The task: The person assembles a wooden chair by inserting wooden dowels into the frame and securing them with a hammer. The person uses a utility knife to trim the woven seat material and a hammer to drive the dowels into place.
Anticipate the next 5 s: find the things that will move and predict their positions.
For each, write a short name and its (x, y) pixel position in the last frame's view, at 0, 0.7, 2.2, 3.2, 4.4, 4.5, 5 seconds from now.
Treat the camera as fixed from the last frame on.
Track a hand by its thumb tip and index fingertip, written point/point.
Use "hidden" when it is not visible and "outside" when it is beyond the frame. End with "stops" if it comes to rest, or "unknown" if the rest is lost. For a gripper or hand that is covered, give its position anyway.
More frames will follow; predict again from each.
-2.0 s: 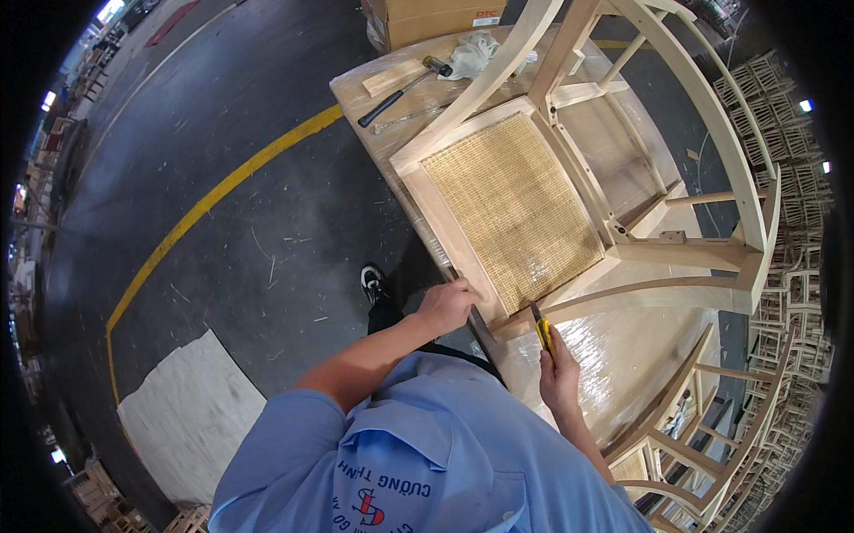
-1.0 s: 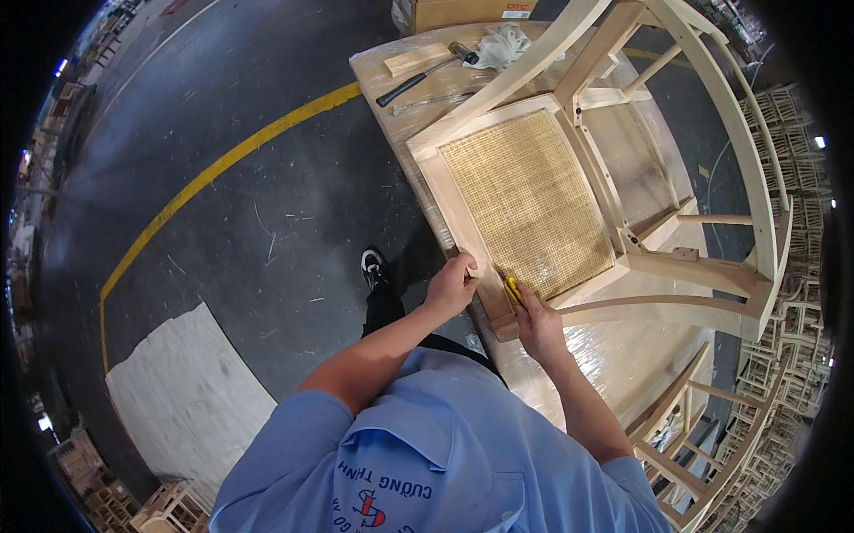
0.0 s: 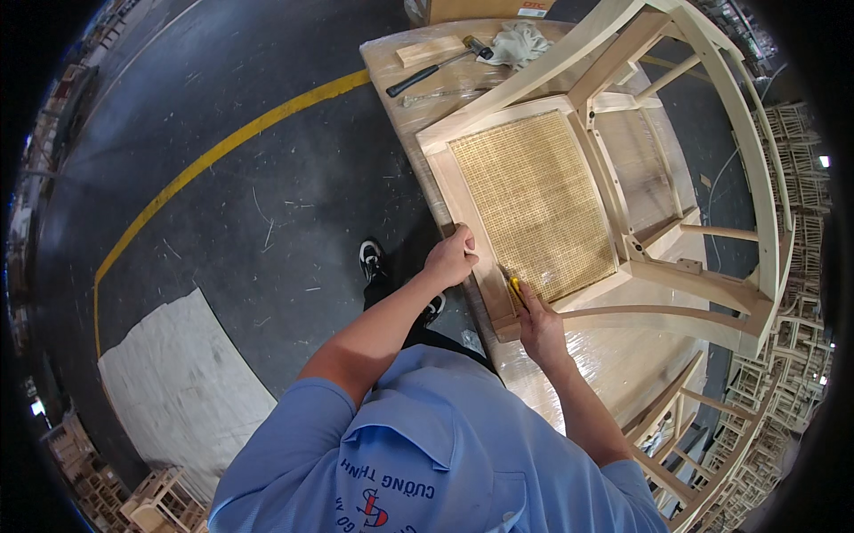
yellow utility knife: (515, 284) (513, 283) (527, 307) (547, 311) (520, 293) stops
left hand: (477, 259)/(468, 244) (484, 255)/(468, 244) (484, 255)/(474, 242) (484, 284)/(497, 271) (474, 307)/(488, 292) stops
right hand: (522, 309)/(523, 280) (523, 310)/(523, 280) (529, 337)/(537, 303) (547, 338)/(557, 307) (527, 319)/(528, 290) stops

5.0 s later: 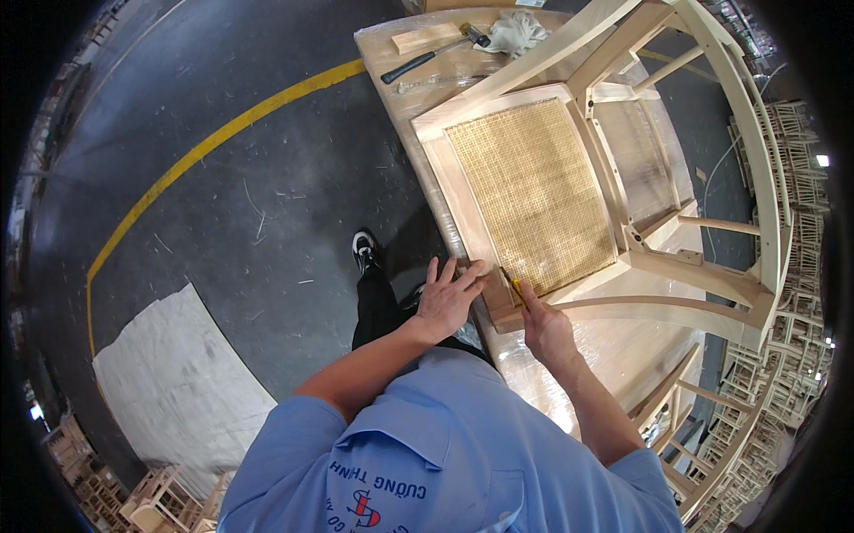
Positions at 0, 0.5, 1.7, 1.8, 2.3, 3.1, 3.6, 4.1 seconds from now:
yellow utility knife: (516, 286) (541, 337) (557, 355) (556, 355) (507, 298) (492, 278) (499, 278) (499, 277)
left hand: (468, 296)/(486, 278) (480, 287)/(498, 265) (484, 316)/(506, 310) (479, 317)/(497, 314) (495, 303)/(493, 307) (492, 260)/(472, 253) (503, 265)/(483, 256) (503, 264)/(484, 253)
right hand: (526, 312)/(524, 284) (540, 361)/(552, 332) (551, 375)/(568, 352) (549, 376)/(564, 356) (497, 315)/(515, 307) (495, 271)/(486, 259) (503, 272)/(490, 258) (504, 271)/(489, 258)

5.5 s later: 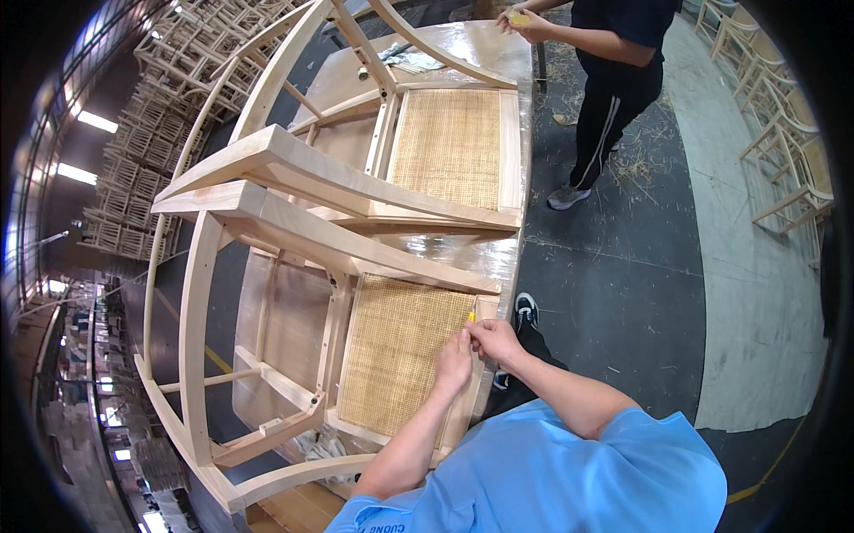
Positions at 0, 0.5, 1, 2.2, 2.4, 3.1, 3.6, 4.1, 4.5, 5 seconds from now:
yellow utility knife: (471, 318) (477, 326) (551, 338) (530, 345) (518, 349) (468, 327) (468, 325) (469, 323) (469, 323) (473, 343)
left hand: (465, 330)/(470, 343) (464, 343)/(459, 339) (479, 325)/(473, 301) (479, 320)/(480, 296) (480, 320)/(481, 298) (466, 347)/(475, 358) (462, 346)/(470, 360) (462, 345)/(468, 355) (465, 344)/(474, 356) (467, 359)/(472, 369)
right hand: (465, 323)/(468, 340) (467, 331)/(471, 344) (552, 326)/(555, 335) (530, 335)/(530, 336) (516, 339)/(516, 340) (461, 331)/(469, 339) (461, 330)/(468, 338) (462, 329)/(469, 338) (460, 329)/(473, 340) (466, 343)/(476, 351)

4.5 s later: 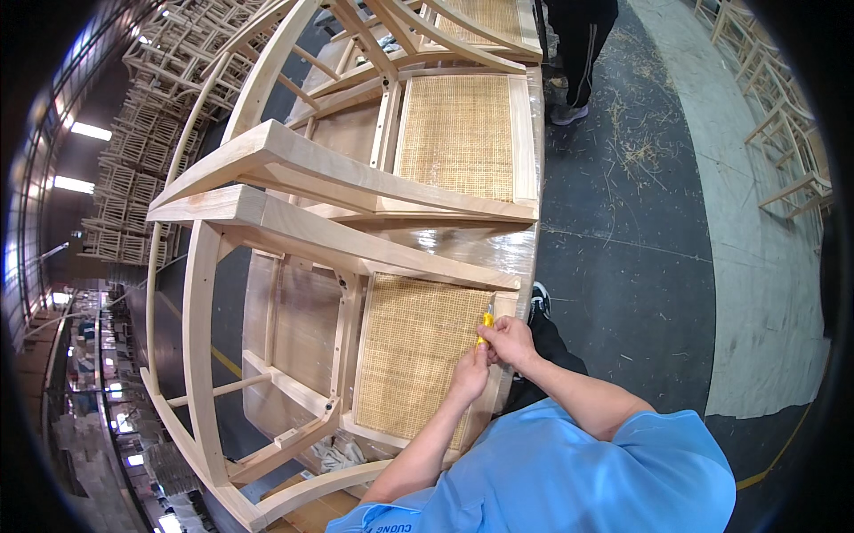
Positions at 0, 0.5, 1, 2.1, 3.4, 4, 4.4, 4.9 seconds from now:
yellow utility knife: (487, 321) (491, 341) (557, 341) (587, 312) (402, 455) (397, 470) stops
left hand: (482, 342)/(491, 354) (485, 358)/(490, 367) (500, 324)/(494, 299) (551, 367)/(552, 352) outside (351, 526)/(352, 524) outside outside
right hand: (477, 327)/(490, 337) (484, 342)/(495, 349) (557, 326)/(565, 334) (585, 294)/(576, 296) (400, 457)/(389, 437) (456, 482)/(453, 471) (440, 487)/(433, 478) (366, 527)/(355, 521)

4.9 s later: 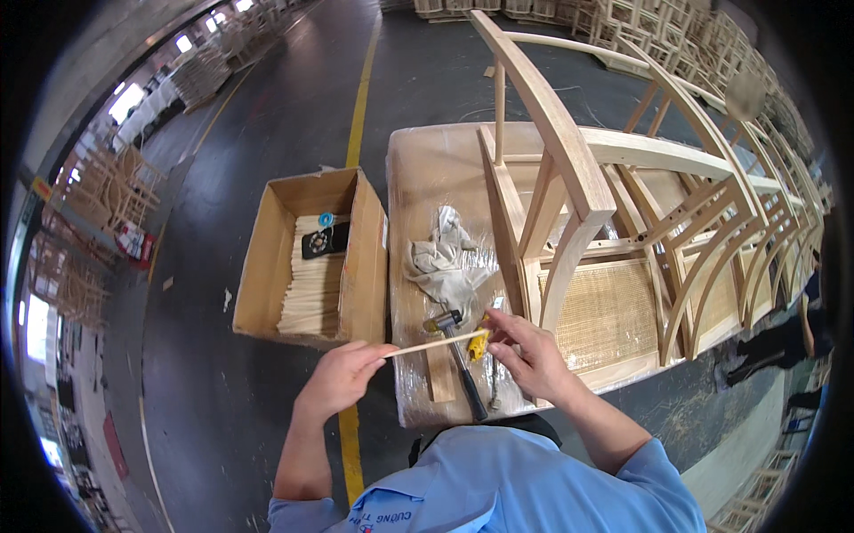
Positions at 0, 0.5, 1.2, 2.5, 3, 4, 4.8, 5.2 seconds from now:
thin wooden strip: (427, 345) (563, 388) (570, 328) hidden hidden hidden hidden (546, 327)
left hand: (383, 363)/(393, 350) (529, 417)/(525, 411) (541, 401)/(522, 395) (542, 389)/(521, 380) (542, 384)/(522, 382) (539, 388)/(519, 391) stops
right hand: (498, 343)/(493, 326) (598, 359)/(591, 356) (572, 331)/(561, 338) (555, 333)/(538, 349) (553, 343)/(539, 348) (550, 329)/(532, 337) (548, 329)/(528, 331) (584, 345)/(578, 341)

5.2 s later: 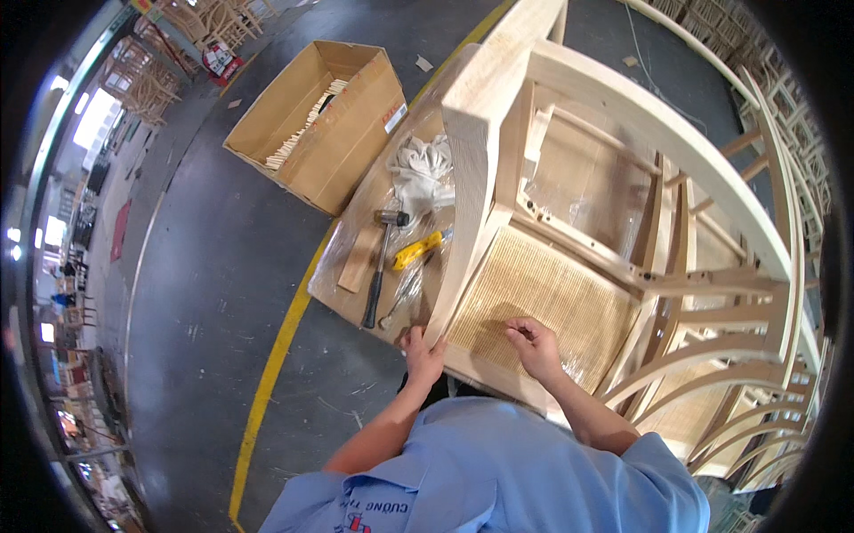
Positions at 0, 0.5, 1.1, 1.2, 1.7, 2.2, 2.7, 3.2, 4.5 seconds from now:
black-handled mallet: (379, 269) (379, 269) (379, 269) (379, 269) (379, 269) (379, 269) (382, 266) (384, 318) (514, 262)
thin wooden strip: (475, 277) (475, 277) (481, 265) (482, 262) (483, 257) (473, 280) stops
left hand: (442, 339)/(425, 327) (409, 297)/(415, 280) (474, 227)/(480, 205) (484, 231)/(487, 209) (491, 238)/(497, 216) (463, 209)/(466, 202) (341, 246)/(342, 252) (359, 291)/(366, 287) (486, 269)/(485, 261)
right hand: (507, 330)/(506, 322) (504, 352)/(501, 354) (479, 265)/(490, 259) (478, 263)/(491, 254) (474, 267)/(491, 247) (490, 282)/(494, 279) (366, 290)/(386, 293) (390, 351)/(401, 329) (508, 304)/(519, 283)

